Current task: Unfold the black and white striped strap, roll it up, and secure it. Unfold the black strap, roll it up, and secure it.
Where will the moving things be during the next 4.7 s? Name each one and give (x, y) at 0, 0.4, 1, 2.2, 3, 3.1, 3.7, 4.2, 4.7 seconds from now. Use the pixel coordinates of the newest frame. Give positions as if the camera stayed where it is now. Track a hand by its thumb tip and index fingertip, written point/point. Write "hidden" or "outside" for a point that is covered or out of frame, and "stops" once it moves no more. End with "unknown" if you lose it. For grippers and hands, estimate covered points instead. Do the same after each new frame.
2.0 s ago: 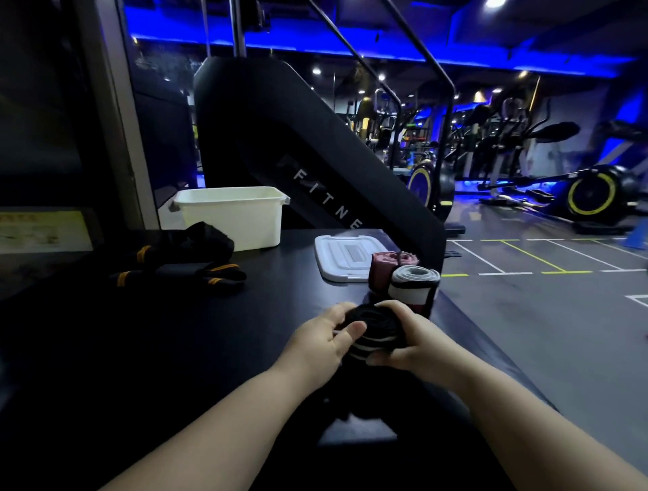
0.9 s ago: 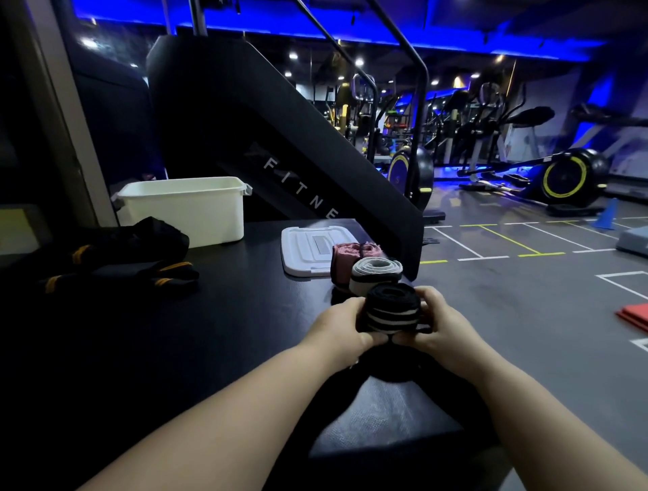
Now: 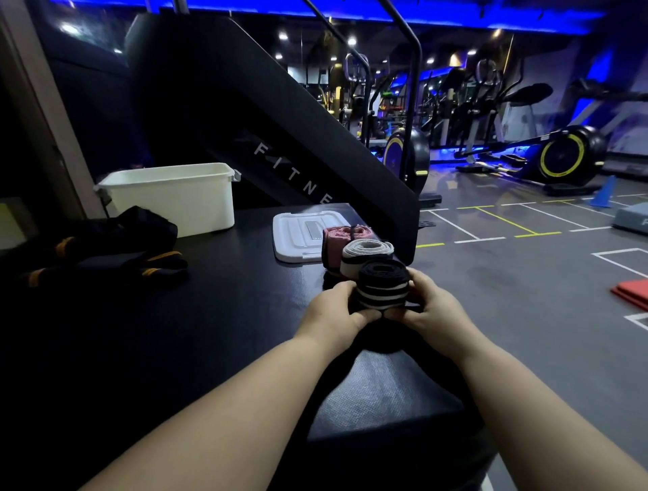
black strap: (140, 228) (140, 228) (140, 228) (132, 250) (139, 261) (149, 266) (172, 294) (209, 337) (233, 331)
left hand: (376, 310)/(366, 291) (361, 308)/(350, 300) (204, 315)/(203, 310) (106, 258)/(105, 260) (106, 256)/(116, 255) (128, 265)/(129, 265) (150, 295)/(156, 280) (181, 320)/(189, 306) (167, 345)/(193, 322)
right hand: (387, 315)/(390, 275) (398, 305)/(421, 296) (234, 298)/(247, 303) (131, 236)/(132, 236) (120, 261)/(168, 252) (130, 268)/(175, 256) (167, 293)/(178, 296) (202, 333)/(211, 321) (260, 282)/(270, 264)

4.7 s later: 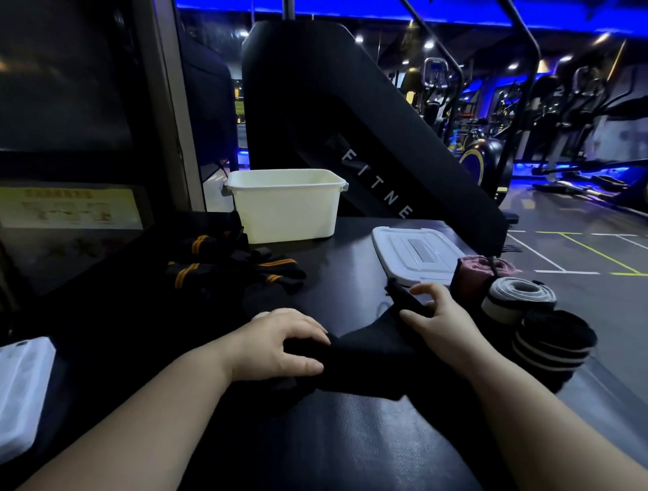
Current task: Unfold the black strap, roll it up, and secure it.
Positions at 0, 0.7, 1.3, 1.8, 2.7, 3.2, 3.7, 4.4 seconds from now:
black strap: (359, 354) (362, 341) (341, 290) (338, 291) (332, 376) (355, 395) (355, 415) (395, 413)
left hand: (324, 369)/(333, 343) (349, 351)/(366, 316) (331, 307)/(329, 292) (326, 300)/(329, 276) (257, 344)/(285, 314) (252, 348)/(272, 321) (247, 350)/(270, 308) (435, 409)/(430, 364)
right hand: (399, 310)/(409, 291) (364, 329)/(378, 311) (358, 333)/(360, 299) (356, 313)/(366, 315) (379, 375)/(381, 341) (427, 395)/(405, 355) (423, 385)/(429, 364) (484, 410)/(468, 384)

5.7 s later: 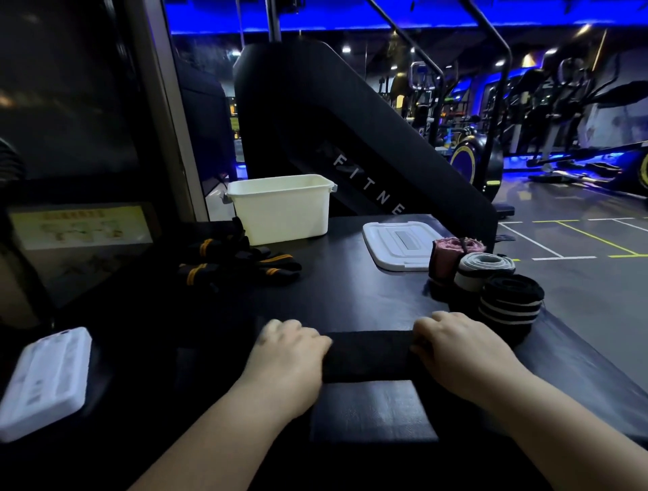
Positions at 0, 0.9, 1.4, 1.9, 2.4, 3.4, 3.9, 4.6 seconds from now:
black strap: (354, 355) (296, 355) (304, 361) (315, 363) (304, 363) (356, 359) stops
black strap: (237, 259) (237, 259) (237, 259) (237, 259) (237, 259) (246, 253) stops
left hand: (318, 345)/(332, 333) (268, 351)/(278, 315) (285, 357)/(289, 326) (284, 359)/(286, 329) (285, 333)/(279, 327) (236, 251)/(230, 241) (238, 257)/(233, 254) (237, 253)/(240, 249)
right hand: (407, 340)/(413, 333) (320, 370)/(310, 332) (321, 383)/(316, 336) (357, 374)/(338, 333) (343, 366)/(334, 337) (256, 253)/(258, 241) (253, 257)/(261, 248) (251, 248)/(258, 246)

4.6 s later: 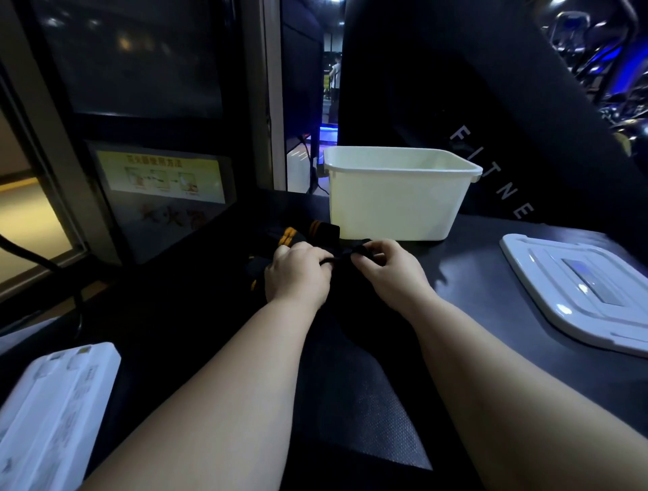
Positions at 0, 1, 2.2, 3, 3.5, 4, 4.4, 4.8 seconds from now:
black strap: (344, 255) (405, 280) outside outside outside outside outside (506, 479)
left hand: (329, 255)/(332, 249) (369, 276)/(339, 248) outside/(546, 388) (577, 465)/(542, 392) (605, 486)/(538, 399) (557, 473)/(523, 414) (473, 437)/(468, 403) (443, 430)/(444, 394)
right hand: (351, 254)/(359, 250) (451, 285)/(458, 248) outside outside (625, 485)/(588, 442) (602, 475)/(575, 417) (580, 479)/(546, 402) (478, 455)/(507, 420)

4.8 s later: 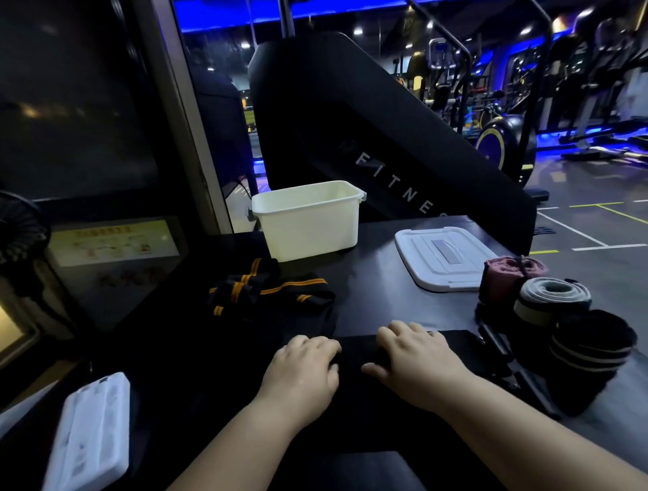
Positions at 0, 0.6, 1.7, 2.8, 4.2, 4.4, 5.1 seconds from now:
black strap: (354, 425) (354, 425) (354, 425) (354, 425) (354, 425) (354, 425) (462, 438)
black strap: (354, 359) (334, 364) (377, 355) (368, 391) (398, 396) (394, 394) (449, 394)
left hand: (339, 356)/(343, 340) (289, 361)/(311, 350) (318, 340)/(305, 329) (299, 356)/(293, 364) (360, 369)/(344, 370) (350, 365)/(337, 363) (465, 397)/(457, 360)
right hand: (360, 364)/(379, 343) (351, 360)/(349, 329) (427, 353)/(465, 333) (426, 343)/(455, 345) (445, 389)/(446, 362) (452, 390)/(444, 364) (476, 390)/(468, 354)

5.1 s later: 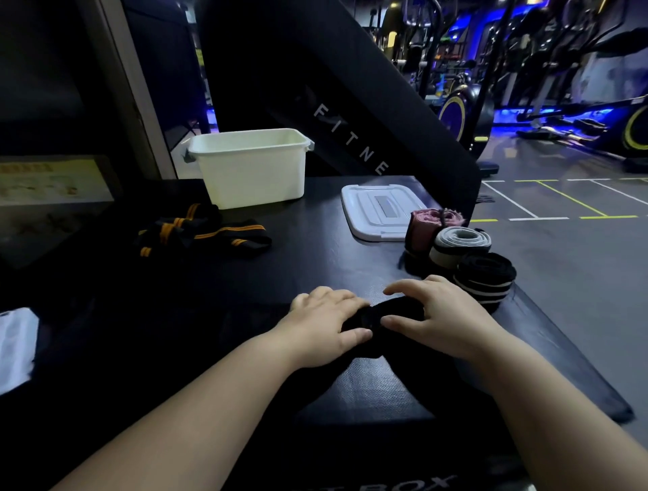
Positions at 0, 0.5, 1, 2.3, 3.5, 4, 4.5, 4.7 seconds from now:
black strap: (349, 349) (360, 347) (362, 340) (352, 340) (348, 345) (346, 346) (332, 350) (315, 357)
black strap: (359, 324) (370, 318) (374, 315) (359, 324) (359, 325) (358, 325) (346, 328) (330, 340)
left hand: (371, 325)/(372, 296) (380, 325)/(381, 298) (390, 328)/(386, 301) (376, 358)/(368, 296) (352, 319)/(347, 294) (350, 319)/(329, 305) (333, 308)/(322, 308) (328, 309)/(319, 311)
right hand: (380, 319)/(380, 291) (384, 324)/(413, 311) (398, 313)/(420, 314) (369, 314)/(384, 304) (375, 312)/(390, 300) (383, 315)/(397, 304) (362, 292)/(360, 280) (328, 305)/(351, 315)

